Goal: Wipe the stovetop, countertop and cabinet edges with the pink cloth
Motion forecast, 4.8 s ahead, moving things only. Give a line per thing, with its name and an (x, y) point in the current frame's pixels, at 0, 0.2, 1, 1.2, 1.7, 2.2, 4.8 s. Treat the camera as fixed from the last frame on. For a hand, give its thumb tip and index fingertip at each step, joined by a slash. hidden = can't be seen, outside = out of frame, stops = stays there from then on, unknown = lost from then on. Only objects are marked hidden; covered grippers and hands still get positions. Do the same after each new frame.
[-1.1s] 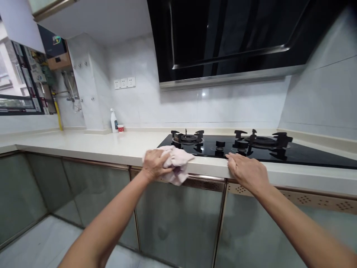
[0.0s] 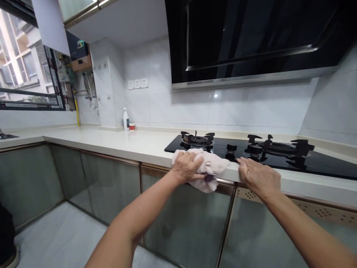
pink cloth: (203, 168) (166, 161) (221, 172) (225, 173) (165, 160) (159, 162) (274, 165)
left hand: (208, 177)/(202, 160) (166, 164)/(161, 151) (234, 179)/(221, 164) (241, 181)/(228, 164) (164, 165)/(161, 151) (164, 163)/(157, 151) (194, 155)/(192, 155)
right hand: (242, 164)/(237, 161) (241, 164)/(236, 161) (241, 162)/(237, 160) (241, 163)/(237, 160) (241, 163)/(237, 160) (241, 162)/(236, 160) (242, 149)/(245, 152)

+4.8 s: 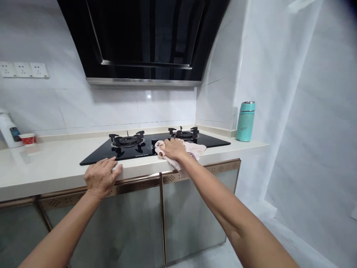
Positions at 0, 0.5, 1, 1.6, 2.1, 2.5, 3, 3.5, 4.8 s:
pink cloth: (182, 153) (207, 156) (215, 161) (143, 164) (167, 161) (195, 153) (190, 156) (186, 157) (184, 157)
right hand: (162, 146)/(165, 147) (194, 145)/(197, 148) (192, 141)/(198, 147) (126, 147)/(130, 148) (156, 148)/(158, 151) (183, 141)/(184, 143) (173, 144)/(175, 147) (164, 149)/(162, 147) (163, 147)/(159, 147)

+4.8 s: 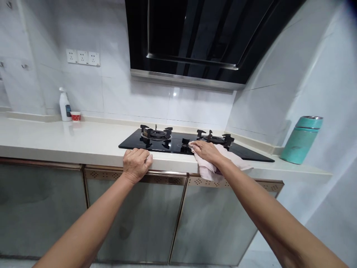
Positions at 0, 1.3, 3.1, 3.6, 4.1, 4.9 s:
pink cloth: (215, 162) (236, 163) (220, 167) (249, 176) (178, 185) (273, 194)
left hand: (150, 154)/(150, 157) (149, 152)/(149, 155) (148, 153)/(149, 155) (149, 152)/(148, 157) (148, 152)/(148, 154) (189, 230)/(193, 224)
right hand: (194, 146)/(189, 145) (211, 148)/(205, 146) (203, 152)/(200, 154) (244, 157)/(243, 158) (167, 188)/(160, 188) (264, 184)/(271, 177)

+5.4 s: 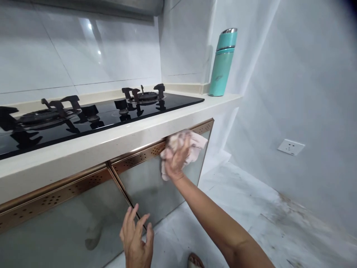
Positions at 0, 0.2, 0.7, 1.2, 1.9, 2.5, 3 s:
pink cloth: (181, 151) (185, 148) (183, 161) (153, 184) (116, 205) (111, 258) (17, 244)
left hand: (146, 224)/(149, 216) (150, 226)/(153, 218) (135, 217)/(133, 208) (120, 219)/(120, 210) (98, 229)/(92, 219) (113, 239)/(116, 223) (73, 223)/(50, 211)
right hand: (171, 149)/(178, 135) (175, 148)/(179, 133) (186, 154)/(197, 150) (142, 186)/(154, 172) (102, 220)/(99, 210) (117, 226)/(100, 230) (115, 237)/(106, 233)

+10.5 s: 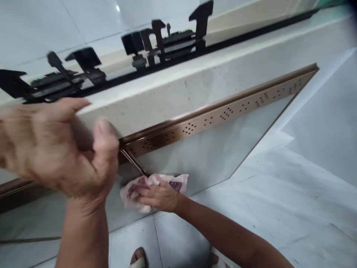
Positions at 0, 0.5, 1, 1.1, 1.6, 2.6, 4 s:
pink cloth: (153, 191) (178, 146) (98, 141) (114, 135) (196, 104) (225, 83) hidden
right hand: (147, 198)/(139, 197) (174, 155)/(173, 129) (66, 113)/(88, 97) (90, 107)/(114, 100) (167, 63)/(181, 80) (223, 53)/(227, 55) unknown

